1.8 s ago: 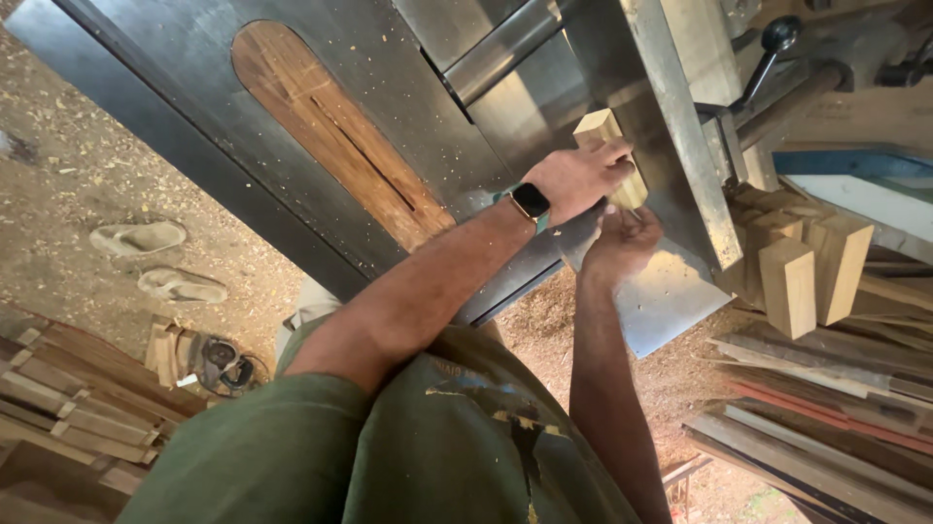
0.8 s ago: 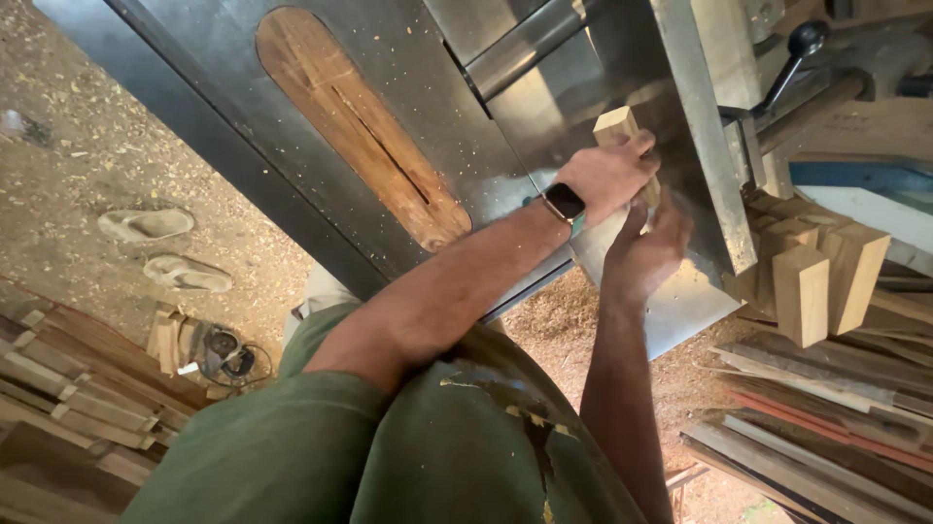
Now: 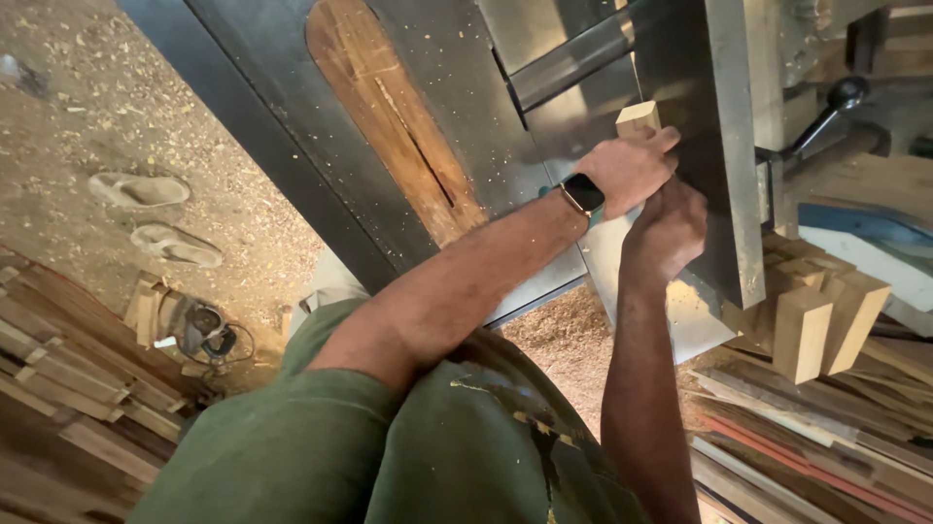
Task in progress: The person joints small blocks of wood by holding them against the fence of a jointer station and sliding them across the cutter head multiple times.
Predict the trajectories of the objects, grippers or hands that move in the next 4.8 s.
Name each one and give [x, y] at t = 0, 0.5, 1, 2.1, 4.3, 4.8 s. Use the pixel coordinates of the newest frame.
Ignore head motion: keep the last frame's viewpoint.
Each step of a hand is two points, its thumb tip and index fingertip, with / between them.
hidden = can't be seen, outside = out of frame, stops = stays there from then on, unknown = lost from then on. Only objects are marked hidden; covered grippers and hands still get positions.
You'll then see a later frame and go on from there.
small wooden block with chamfered edges: [643, 146] [628, 105] [623, 79] [618, 62] hidden [501, 308]
left hand: [646, 181]/[656, 171] [634, 147]/[647, 133] [623, 123]/[641, 107] [622, 112]/[637, 93] unknown
right hand: [657, 185]/[661, 174] [641, 143]/[645, 135] [636, 121]/[637, 112] [633, 108]/[636, 101] [541, 247]/[555, 229] [530, 326]/[526, 282]

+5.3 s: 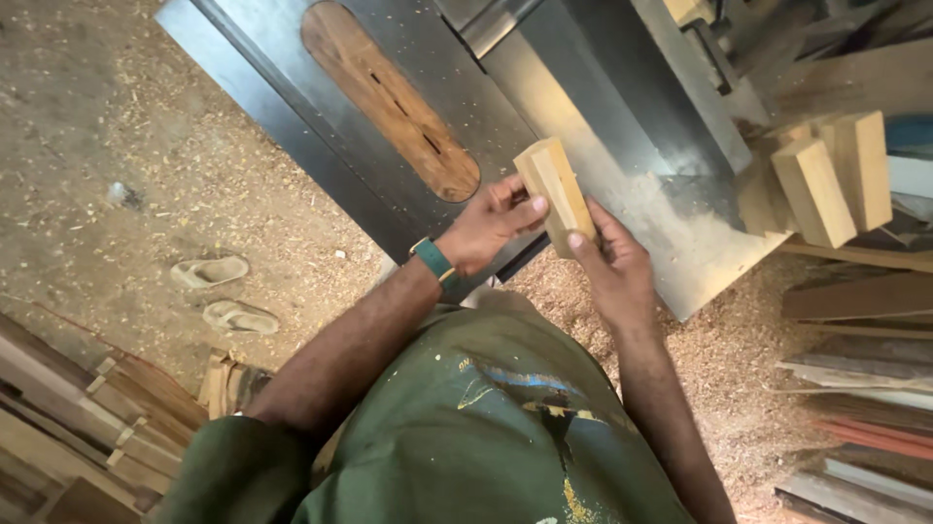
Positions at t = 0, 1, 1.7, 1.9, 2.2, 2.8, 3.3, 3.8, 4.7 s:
small wooden block with chamfered edges: [557, 196] [609, 87] [602, 77] [597, 72] [585, 53] [564, 23] outside outside outside
left hand: [545, 201]/[559, 189] [620, 122]/[623, 115] [619, 105]/[619, 103] [615, 101]/[618, 99] [600, 82]/[609, 77] [583, 49]/[588, 45] [566, 30]/[575, 24] [558, 21]/[567, 14] [564, 18]/[568, 15]
right hand: [569, 235]/[581, 196] [625, 115]/[631, 106] [623, 101]/[628, 98] [618, 94]/[623, 93] [608, 76]/[610, 74] [589, 50]/[589, 51] [573, 30]/[576, 29] [568, 22]/[567, 14] [569, 20]/[568, 16]

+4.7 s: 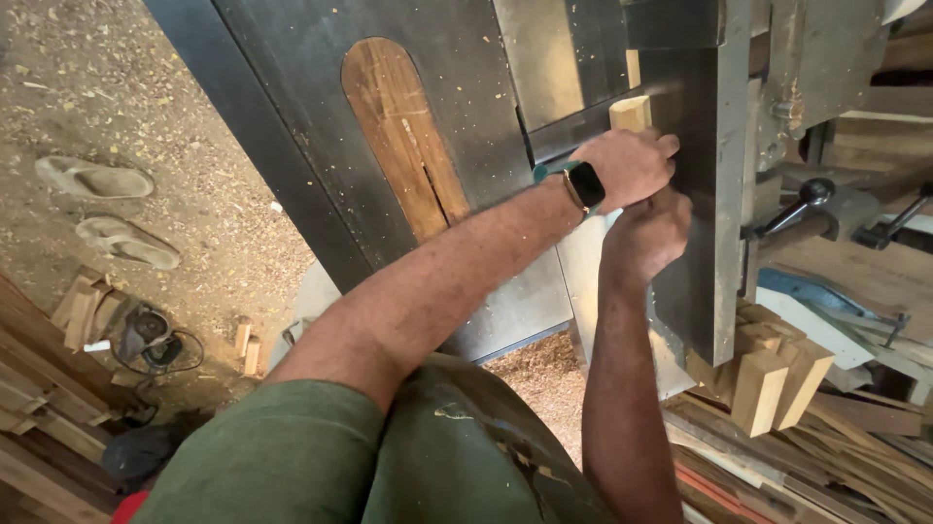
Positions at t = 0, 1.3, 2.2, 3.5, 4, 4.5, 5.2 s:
small wooden block with chamfered edges: [633, 138] [642, 178] [579, 379] [579, 433] [588, 293] [585, 275] [571, 238]
left hand: [642, 183]/[646, 178] [650, 221]/[652, 218] [554, 412]/[546, 364] [566, 451]/[583, 415] [349, 224]/[315, 205] [294, 126]/[291, 140] [286, 113]/[250, 119]
right hand: [646, 190]/[648, 186] [654, 231]/[654, 233] [580, 420]/[572, 388] [570, 453]/[580, 420] [577, 314]/[602, 298] [571, 296]/[600, 286] [559, 255]/[584, 245]

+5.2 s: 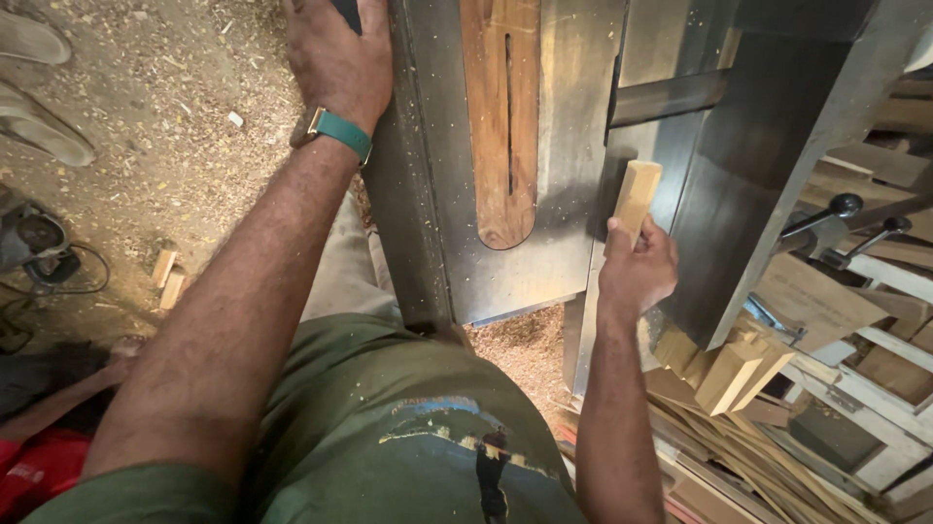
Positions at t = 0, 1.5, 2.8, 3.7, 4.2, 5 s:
small wooden block with chamfered edges: [633, 205] [656, 129] [677, 56] [706, 45] [643, 339] [494, 477]
left hand: outside outside outside/[344, 4] outside [499, 240]/[468, 183] outside/[494, 481]
right hand: [617, 221]/[643, 215] [639, 152]/[664, 144] [663, 77]/[689, 71] [742, 93]/[689, 89] [664, 365]/[633, 331] [523, 467]/[489, 440]

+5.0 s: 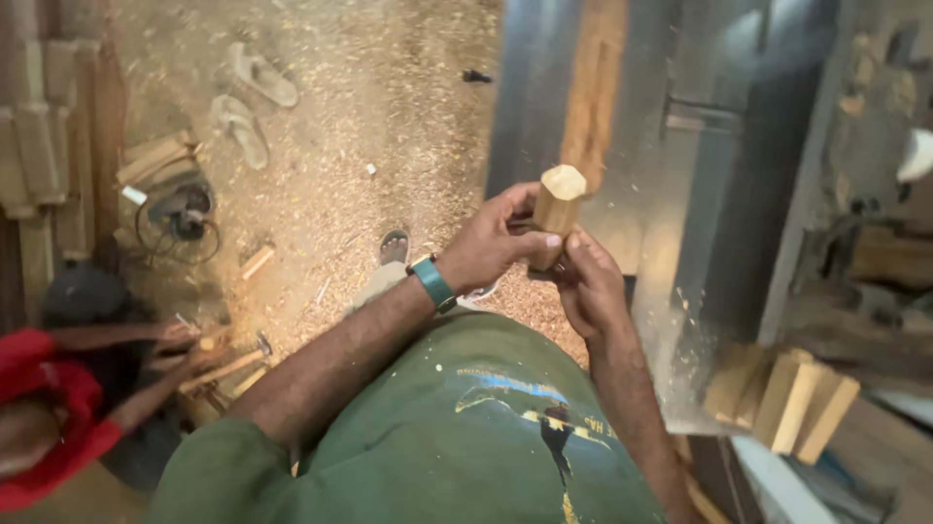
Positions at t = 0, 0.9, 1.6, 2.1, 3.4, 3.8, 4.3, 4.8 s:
small wooden block with chamfered edges: [555, 215] [246, 296] [208, 304] [258, 334] hidden hidden hidden hidden
small rectangular wooden block: [787, 403] [787, 403] [787, 403] [787, 403] [787, 403] [817, 393] [796, 393] [711, 280]
left hand: [556, 238]/[560, 191] [226, 302]/[261, 289] [219, 325]/[220, 287] [265, 333]/[269, 325] [276, 334]/[280, 321] [373, 262]/[369, 250] [470, 233]/[469, 217] [517, 138]/[505, 104]
right hand: [576, 241]/[549, 227] [335, 270]/[339, 263] [312, 273]/[322, 263] [288, 280]/[301, 270] [461, 299]/[462, 293] [809, 413]/[826, 417] [807, 404]/[810, 402] [710, 289]/[739, 294]

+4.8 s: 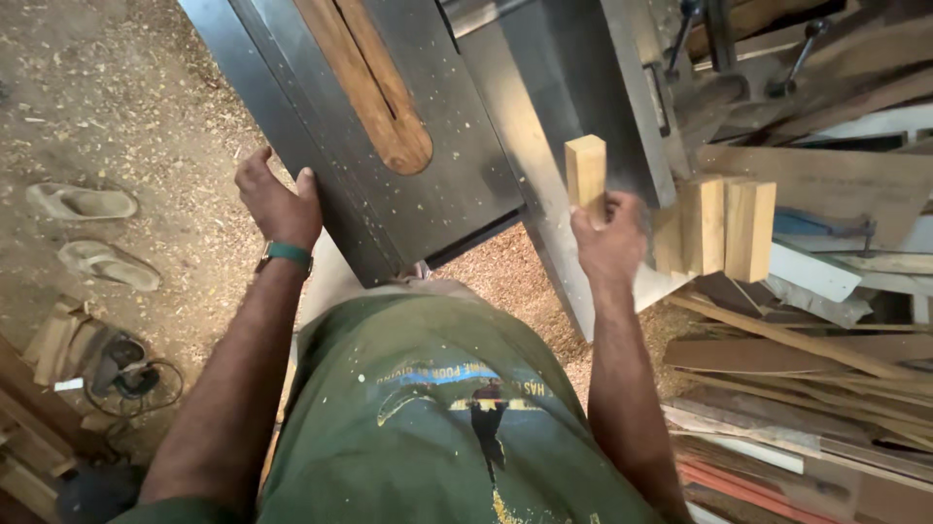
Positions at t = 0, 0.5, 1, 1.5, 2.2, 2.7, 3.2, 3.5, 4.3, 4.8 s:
small rectangular wooden block: [588, 179] [526, 94] [513, 86] [485, 34] outside outside outside outside outside outside
left hand: [306, 175]/[265, 152] [275, 59]/[212, 62] [273, 58]/[205, 58] [273, 59]/[201, 58] [272, 58]/[203, 58] [273, 62]/[204, 60] [276, 64]/[209, 63] [276, 66]/[209, 64] [276, 59]/[205, 61] [276, 58]/[207, 62]
right hand: [577, 210]/[608, 197] [537, 145]/[569, 115] [534, 135]/[559, 113] [515, 92]/[538, 68] [496, 52]/[516, 28] [494, 39]/[516, 14] [492, 27]/[512, 2] [486, 17]/outside outside outside

